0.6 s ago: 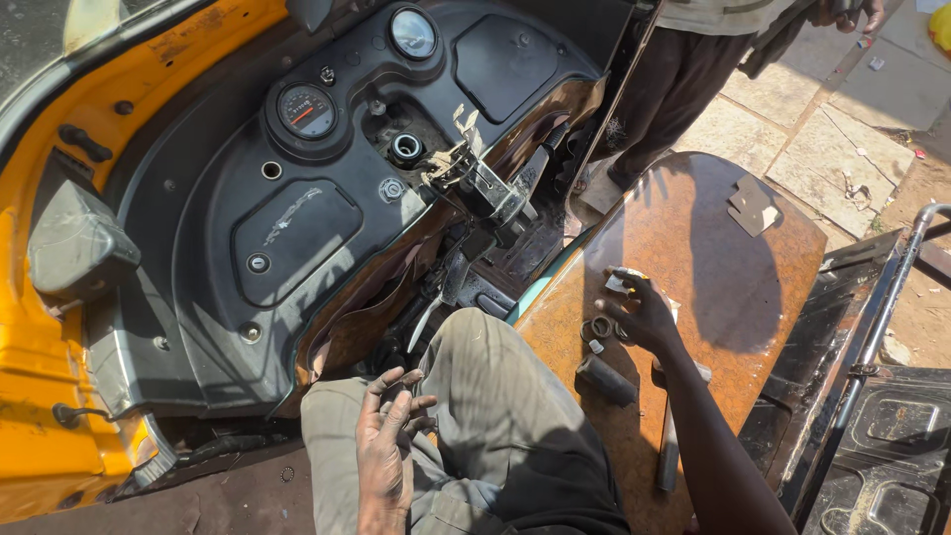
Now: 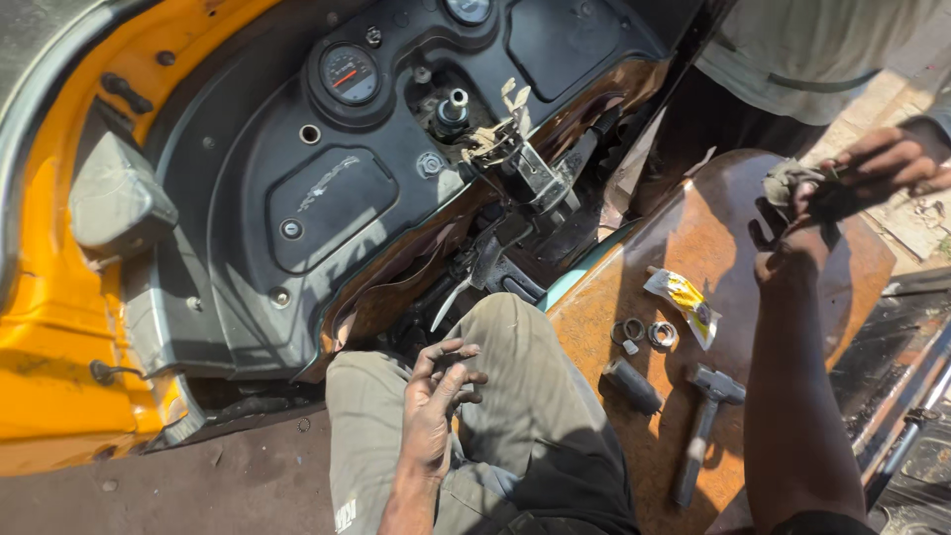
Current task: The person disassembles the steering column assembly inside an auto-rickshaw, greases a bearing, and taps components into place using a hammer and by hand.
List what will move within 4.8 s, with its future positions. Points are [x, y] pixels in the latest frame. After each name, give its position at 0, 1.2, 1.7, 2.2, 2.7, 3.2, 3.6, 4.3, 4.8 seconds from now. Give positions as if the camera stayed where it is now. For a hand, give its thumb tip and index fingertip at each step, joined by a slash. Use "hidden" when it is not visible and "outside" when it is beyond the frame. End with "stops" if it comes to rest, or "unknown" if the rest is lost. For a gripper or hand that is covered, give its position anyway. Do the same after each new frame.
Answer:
grey-green cloth rag: [789, 184] [327, 201] [324, 206] [324, 207] [323, 204] [322, 194] [454, 302] [460, 299] [340, 179]
left hand: [458, 368]/[459, 348] [372, 192]/[348, 180] [373, 207]/[351, 202] [371, 206]/[350, 200] [373, 207]/[351, 201] [338, 181]/[335, 179] [438, 274]/[447, 279] [438, 283]/[450, 299] [367, 181]/[350, 187]
right hand: [803, 190]/[805, 187] [464, 133]/[441, 90] [456, 125]/[459, 119] [446, 132]/[445, 130] [445, 130]/[439, 118] [488, 187]/[485, 182] [462, 356]/[446, 329] [505, 364]/[458, 315] [622, 340]/[627, 325]

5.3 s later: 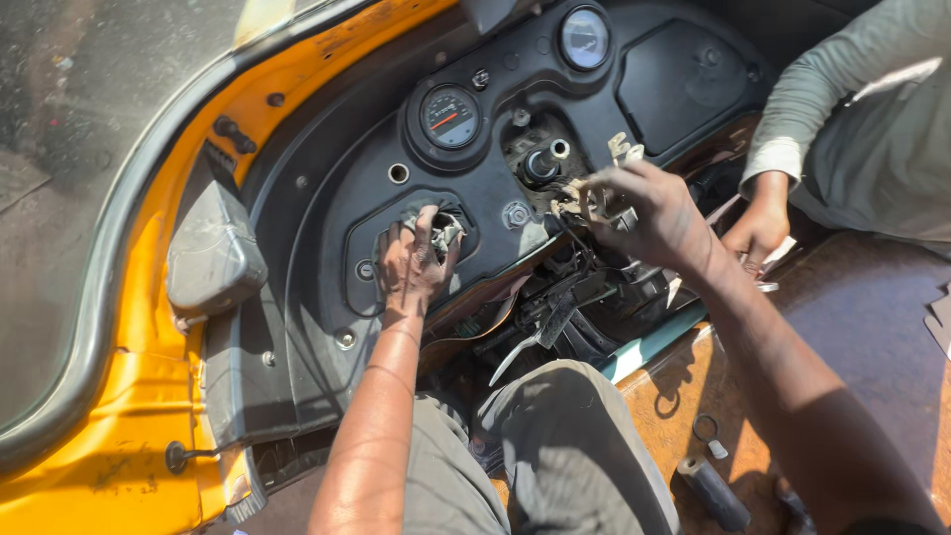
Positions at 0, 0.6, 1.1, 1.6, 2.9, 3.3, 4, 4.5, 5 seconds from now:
threaded metal ring nut: [599, 201] [542, 164] [540, 166] [541, 165] [540, 159] [541, 163] hidden hidden [533, 168]
left hand: [456, 236]/[433, 206] [464, 240]/[445, 206] [467, 240]/[450, 207] [468, 240]/[451, 206] [461, 236]/[436, 221] stops
right hand: [599, 226]/[591, 190] [552, 166]/[555, 147] [549, 177]/[542, 143] [548, 172]/[559, 149] [543, 167]/[554, 142] [551, 170]/[540, 142] [535, 159]/[549, 140] [546, 170]/[537, 143] [546, 163]/[541, 147]

